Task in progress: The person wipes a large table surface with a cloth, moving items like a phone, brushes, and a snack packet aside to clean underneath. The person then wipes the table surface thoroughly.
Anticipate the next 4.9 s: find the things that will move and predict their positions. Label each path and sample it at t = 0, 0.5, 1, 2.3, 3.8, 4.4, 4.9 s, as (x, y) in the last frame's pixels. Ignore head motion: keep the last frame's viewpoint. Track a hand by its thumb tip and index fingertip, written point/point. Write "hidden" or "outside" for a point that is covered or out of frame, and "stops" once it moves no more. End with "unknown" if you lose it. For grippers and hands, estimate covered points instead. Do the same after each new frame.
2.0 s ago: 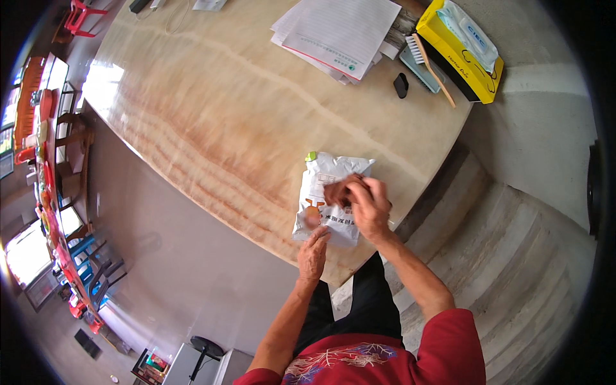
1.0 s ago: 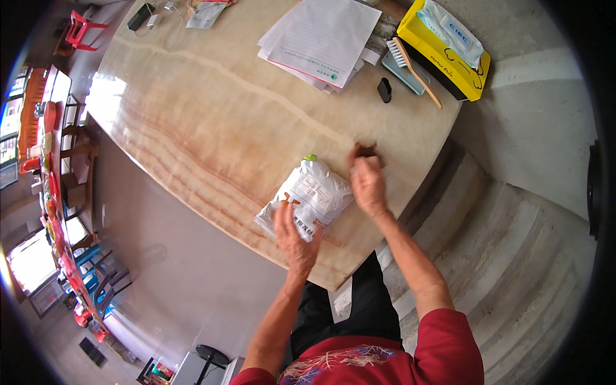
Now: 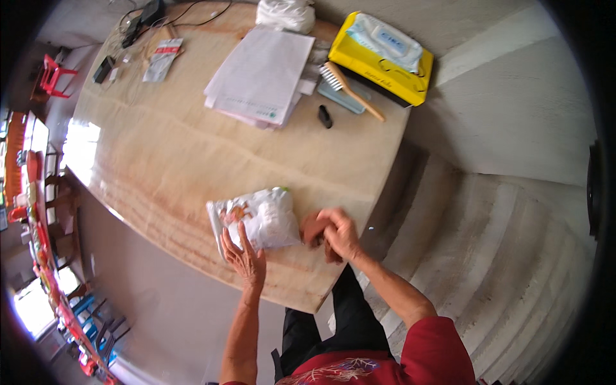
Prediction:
brown cleaning cloth: (317, 230) (248, 222) (314, 203) (320, 218) (381, 145) (344, 165) (366, 134)
white snack packet with cartoon print: (257, 221) (257, 220) (252, 221) (360, 87) (385, 43) stops
left hand: (260, 249)/(240, 228) (231, 250)/(250, 230) (257, 239)/(258, 239) (350, 103)/(343, 95) (248, 193)/(223, 187) unknown
right hand: (326, 224)/(319, 217) (255, 247)/(252, 240) (322, 212)/(318, 202) (330, 233)/(329, 221) (376, 169)/(384, 153) (347, 193)/(353, 173) (356, 156)/(372, 136)

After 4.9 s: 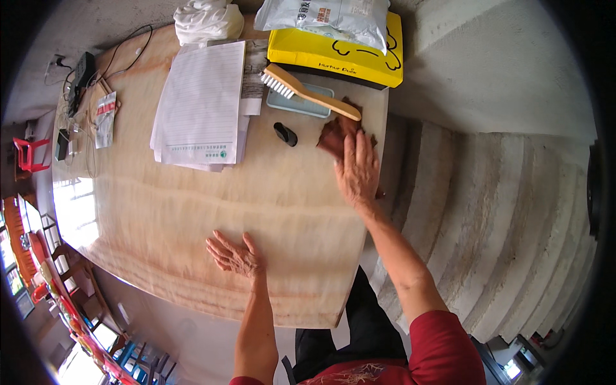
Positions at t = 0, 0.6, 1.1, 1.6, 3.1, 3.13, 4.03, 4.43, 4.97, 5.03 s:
brown cleaning cloth: (342, 135) (290, 236) (349, 236) (380, 122) (338, 172) (344, 164) (226, 191) (174, 178) (285, 307) (270, 300)
right hand: (337, 163)/(349, 136) (308, 248)/(304, 232) (335, 257)/(353, 245) (372, 136)/(387, 124) (328, 196)/(342, 177) (332, 187)/(346, 169) (234, 214)/(225, 193) (185, 202)/(173, 183) (303, 310)/(291, 311) (289, 301)/(277, 301)

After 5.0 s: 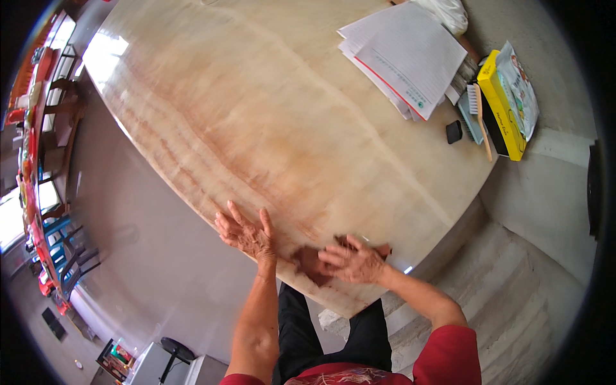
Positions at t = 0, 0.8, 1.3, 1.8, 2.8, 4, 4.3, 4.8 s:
brown cleaning cloth: (316, 263) (210, 152) (324, 249) (421, 214) (186, 133) (270, 68) (290, 28) outside
left hand: (265, 210)/(230, 204) (276, 213)/(231, 207) (254, 211)/(225, 203) (258, 205)/(224, 199) (201, 217)/(202, 207) (178, 76)/(163, 59) (186, 44)/(168, 43) (185, 51)/(165, 48)
right hand: (337, 272)/(324, 267) (224, 172)/(212, 158) (344, 258)/(333, 248) (408, 235)/(414, 220) (194, 161)/(185, 145) (260, 95)/(267, 68) (278, 52)/(289, 29) (322, 9)/outside

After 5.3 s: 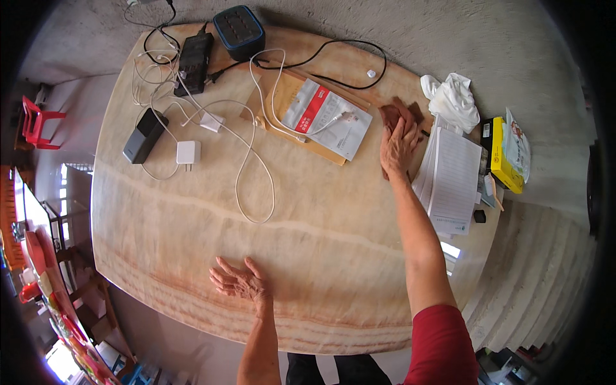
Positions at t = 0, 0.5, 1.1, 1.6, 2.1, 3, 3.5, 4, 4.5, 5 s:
brown cleaning cloth: (399, 119) (352, 181) (384, 220) (312, 195) (294, 172) (260, 148) (178, 204) (216, 180) (176, 206) (283, 247)
long looped white cable: (251, 154) (251, 154) (251, 154) (251, 154) (251, 154) (287, 128) (280, 128) stops
left hand: (247, 257)/(218, 259) (249, 252)/(219, 254) (245, 250)/(215, 253) (251, 253)/(220, 255) (251, 252)/(220, 254) (189, 259)/(166, 256) (192, 262)/(169, 258) (192, 261)/(169, 258) (199, 265)/(170, 257) (193, 264)/(169, 256)
right hand: (385, 128)/(403, 116) (342, 199)/(357, 180) (367, 242)/(384, 224) (310, 224)/(309, 201) (296, 203)/(292, 181) (253, 164)/(259, 144) (189, 229)/(177, 211) (221, 202)/(217, 182) (182, 234)/(173, 217) (279, 270)/(282, 254)

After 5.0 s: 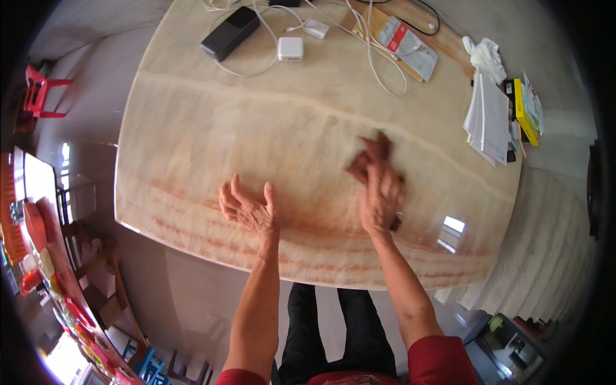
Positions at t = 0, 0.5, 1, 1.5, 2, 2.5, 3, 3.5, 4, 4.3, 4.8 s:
brown cleaning cloth: (372, 160) (329, 135) (196, 88) (150, 155) (250, 176) (340, 91) (340, 91) (339, 90) (341, 90) (346, 113) (356, 151)
black and grey phone-like power bank: (230, 33) (230, 33) (230, 33) (230, 33) (230, 33) (230, 33) (230, 33) (220, 42) (237, 98) (272, 111) (298, 112)
left hand: (269, 183)/(233, 178) (180, 217)/(161, 218) (180, 213)/(158, 216) (181, 216)/(159, 219) (180, 216)/(158, 220) (176, 217)/(154, 221) (233, 65)/(202, 39) (226, 63)/(205, 47) (251, 119)/(221, 108) (283, 132)/(253, 121) (306, 134)/(278, 118)
right hand: (364, 188)/(372, 166) (305, 158)/(322, 136) (192, 119)/(189, 93) (163, 174)/(151, 164) (267, 201)/(249, 181) (331, 115)/(342, 91) (328, 114)/(340, 93) (329, 115)/(340, 94) (335, 111)/(340, 94) (344, 137)/(346, 121) (353, 179)/(356, 162)

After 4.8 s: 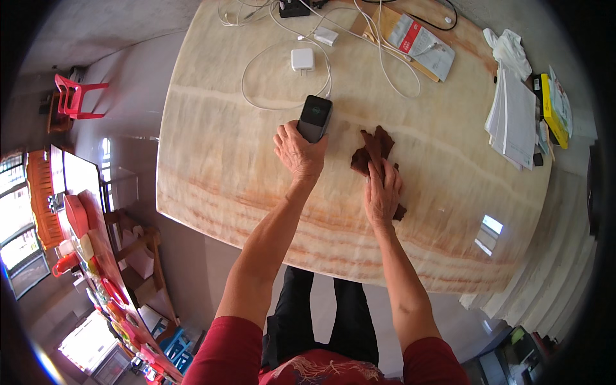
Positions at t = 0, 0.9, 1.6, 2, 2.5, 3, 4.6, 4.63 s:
brown cleaning cloth: (373, 153) (280, 199) (203, 117) (204, 55) (175, 97) (204, 199) (299, 144) (298, 144)
left hand: (324, 137)/(299, 124) (217, 206)/(197, 201) (184, 180)/(167, 179) (189, 183)/(169, 182) (191, 181)/(171, 180) (178, 204)/(168, 208) (212, 193)/(194, 186) (212, 193)/(194, 186)
right hand: (371, 179)/(372, 163) (288, 225)/(279, 206) (209, 138)/(202, 119) (208, 69)/(204, 55) (180, 109)/(174, 99) (224, 218)/(206, 212) (305, 171)/(299, 150) (306, 171)/(300, 150)

